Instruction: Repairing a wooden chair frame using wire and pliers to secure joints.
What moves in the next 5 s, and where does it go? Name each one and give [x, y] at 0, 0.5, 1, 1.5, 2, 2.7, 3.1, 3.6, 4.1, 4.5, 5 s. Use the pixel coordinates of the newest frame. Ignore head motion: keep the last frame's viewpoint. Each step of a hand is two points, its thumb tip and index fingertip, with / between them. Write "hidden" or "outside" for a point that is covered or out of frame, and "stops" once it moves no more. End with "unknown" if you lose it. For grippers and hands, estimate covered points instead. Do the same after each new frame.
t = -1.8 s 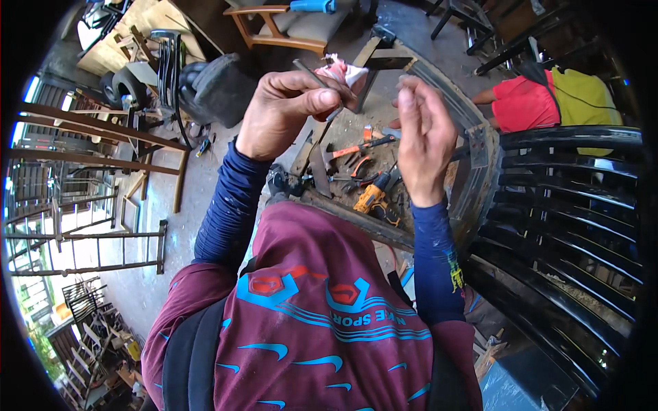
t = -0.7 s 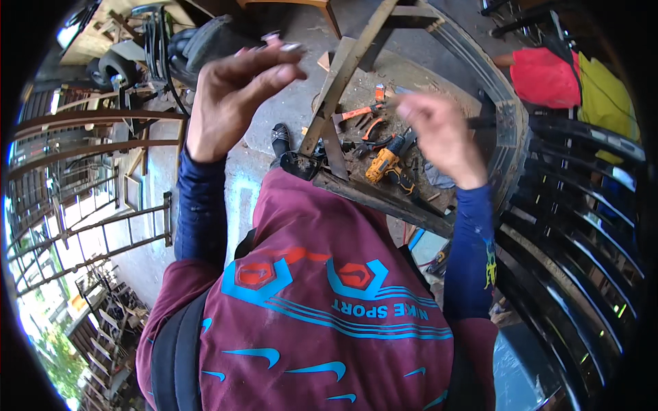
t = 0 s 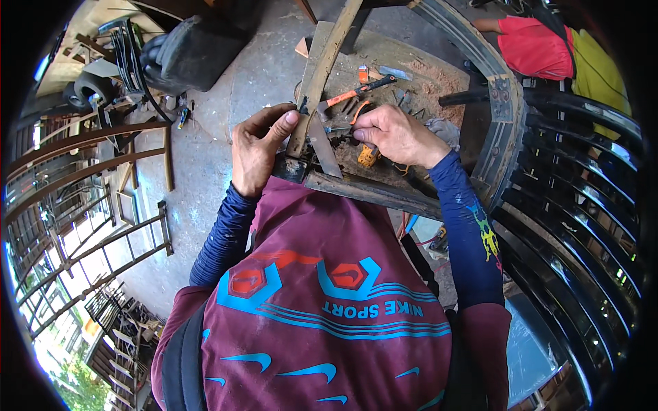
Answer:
metal L-shaped hex key: [344, 128] [354, 129] [358, 132] [362, 136] [365, 138] [368, 148] [371, 139] [367, 146] [373, 167] [367, 140] [365, 135]
crumpled red and white plastic bag: [259, 109] [255, 115] [251, 121] [260, 115] [264, 115] [274, 114] stops
left hand: [293, 113]/[294, 109] [298, 115]/[298, 115] [308, 120]/[303, 115] [311, 123]/[305, 114] [309, 119]/[306, 112] [313, 129]/[308, 116] [311, 124]/[307, 114] stops
right hand: [359, 135]/[358, 135] [372, 125]/[371, 141] [382, 134]/[398, 157] [387, 133]/[370, 124] [373, 134]/[396, 167] [385, 149]/[385, 152] [372, 129]/[367, 147] [375, 144]/[381, 156] [381, 157]/[372, 170] [371, 134]/[381, 150] [370, 135]/[383, 149]

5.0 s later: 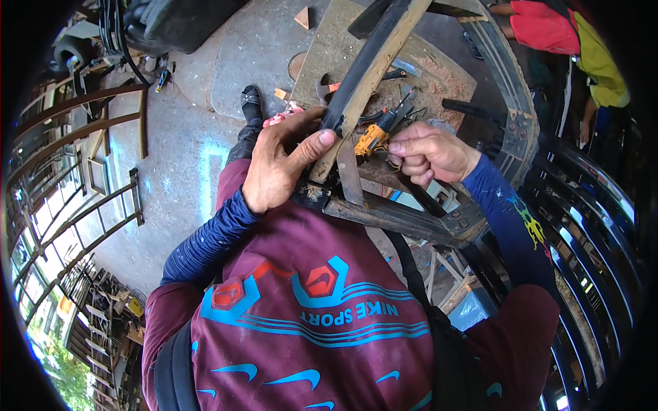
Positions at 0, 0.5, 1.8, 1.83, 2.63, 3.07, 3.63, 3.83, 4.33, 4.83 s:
crumpled red and white plastic bag: [284, 115] [282, 117] hidden hidden [355, 180] [358, 174] [354, 171] stops
left hand: [333, 137]/[324, 115] [333, 136]/[324, 115] [338, 136]/[344, 143] [345, 141]/[349, 149] [366, 165]/[358, 176] [362, 162]/[353, 175] [364, 162]/[355, 178] [366, 166]/[357, 177] [368, 169]/[359, 181] [363, 161]/[349, 175]
right hand: [387, 151]/[398, 168] [387, 147]/[396, 163] [387, 148]/[370, 137] [386, 148]/[371, 137] [385, 142]/[384, 156] [392, 140]/[383, 147] [410, 117]/[413, 173] [394, 135]/[411, 171] [395, 166]/[396, 180] [395, 148]/[396, 167]

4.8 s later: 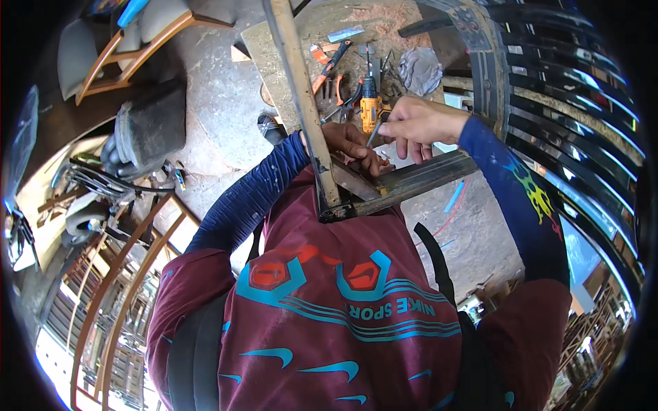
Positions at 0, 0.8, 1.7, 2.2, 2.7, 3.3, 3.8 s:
metal L-shaped hex key: [374, 133] [372, 148] [374, 149] [376, 147] [377, 148] [381, 141] [379, 146]
left hand: [364, 155]/[363, 170] [363, 156]/[369, 173] [365, 156]/[365, 173] [368, 157]/[363, 172] [371, 160]/[370, 173] [370, 160]/[366, 176] [373, 157]/[381, 171]
right hand: [380, 126]/[393, 138] [374, 134]/[372, 138] [398, 136]/[382, 131] [382, 136]/[412, 152] [385, 146]/[409, 158] [394, 111]/[380, 104] [379, 133]/[398, 144]

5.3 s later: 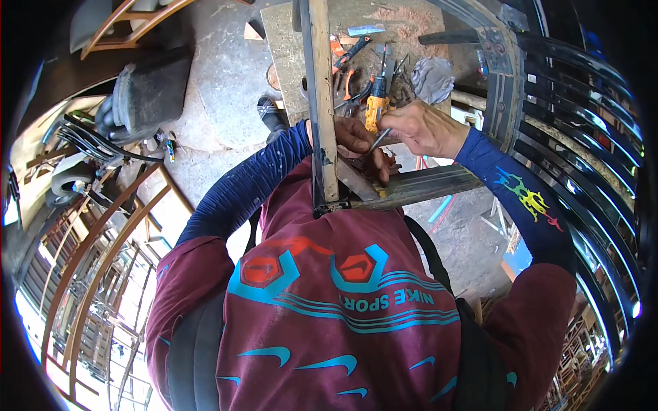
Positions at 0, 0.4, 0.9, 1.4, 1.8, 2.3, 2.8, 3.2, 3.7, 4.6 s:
metal L-shaped hex key: [379, 139] [382, 135] [386, 149] [391, 147] [383, 154] [387, 144] [391, 143] [382, 148] [386, 137] [393, 140]
orange and black pliers: [354, 90] [354, 90] [354, 90] [354, 90] [354, 90] [354, 90] [354, 90] [343, 85] [391, 46] [441, 100]
left hand: [368, 149]/[376, 168] [369, 150]/[361, 168] [381, 155]/[376, 169] [380, 162]/[381, 177] [372, 159]/[377, 178] [375, 163]/[371, 177] [379, 164]/[380, 180] [368, 171]/[369, 183] [370, 165]/[371, 175] [379, 163]/[381, 174]
right hand: [401, 136]/[389, 127] [394, 126]/[381, 112] [383, 127]/[408, 149] [392, 144]/[404, 152] [399, 148]/[399, 141] [381, 127]/[410, 154] [373, 81]/[388, 98] [338, 93]/[358, 80] [385, 56]/[380, 49] [441, 80]/[446, 89]

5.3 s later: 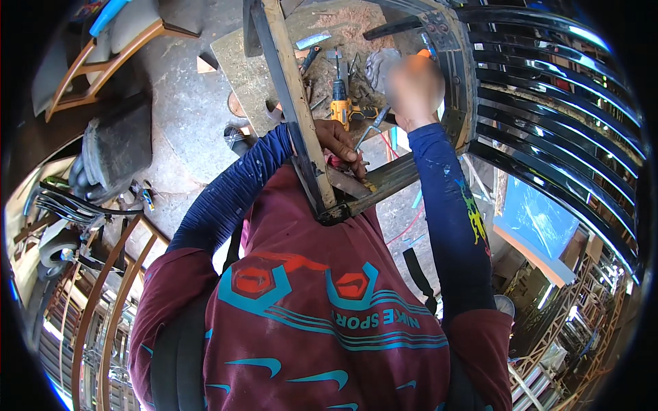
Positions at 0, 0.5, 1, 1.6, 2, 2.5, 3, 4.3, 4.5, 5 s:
metal L-shaped hex key: [363, 138] [363, 137] [362, 137] [363, 141] [364, 135] [358, 133] [350, 134] [351, 134] [351, 136] [350, 142]
orange and black pliers: [401, 90] [400, 88] [399, 93] [386, 94] [403, 85] [408, 91] [407, 86] [398, 84] [395, 85] [379, 93]
left hand: [354, 160]/[359, 170] [355, 160]/[359, 169] [356, 160]/[358, 169] [358, 162]/[362, 170] [357, 158]/[359, 168] [349, 159]/[350, 169] [343, 159]/[342, 169] [345, 159]/[347, 170] stops
right hand: [390, 72]/[394, 65] [393, 69]/[395, 65] [399, 77]/[404, 74] [382, 82]/[400, 74] [409, 56]/[407, 48] [418, 40]/[392, 45] [402, 51]/[407, 41] [407, 55]/[409, 41] [405, 55]/[405, 41] [375, 57]/[400, 48]

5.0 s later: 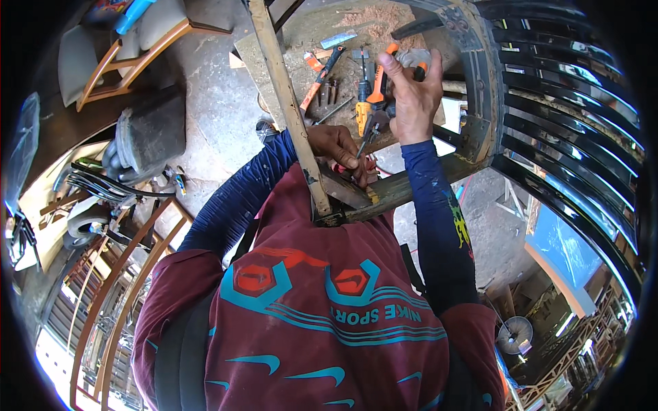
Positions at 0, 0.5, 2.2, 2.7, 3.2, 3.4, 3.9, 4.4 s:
orange and black pliers: [380, 100] [371, 111] [399, 89] [387, 101] [388, 97] [386, 99] [390, 98] [393, 99]
crumpled red and white plastic bag: [345, 170] [346, 169] [348, 170] [346, 172] [347, 171] [345, 170] [345, 167] [376, 150]
left hand: [353, 166]/[357, 178] [356, 167]/[360, 177] [356, 169]/[362, 180] [357, 166]/[360, 179] [358, 170]/[358, 182] [357, 170]/[357, 181] [356, 171]/[360, 181] [376, 130]/[389, 148]
right hand: [382, 59]/[417, 48] [363, 74]/[377, 79] [433, 49]/[403, 41] [433, 57]/[393, 42] [424, 48]/[386, 45] [420, 45]/[379, 46] [432, 40]/[403, 58] [424, 39]/[400, 57]

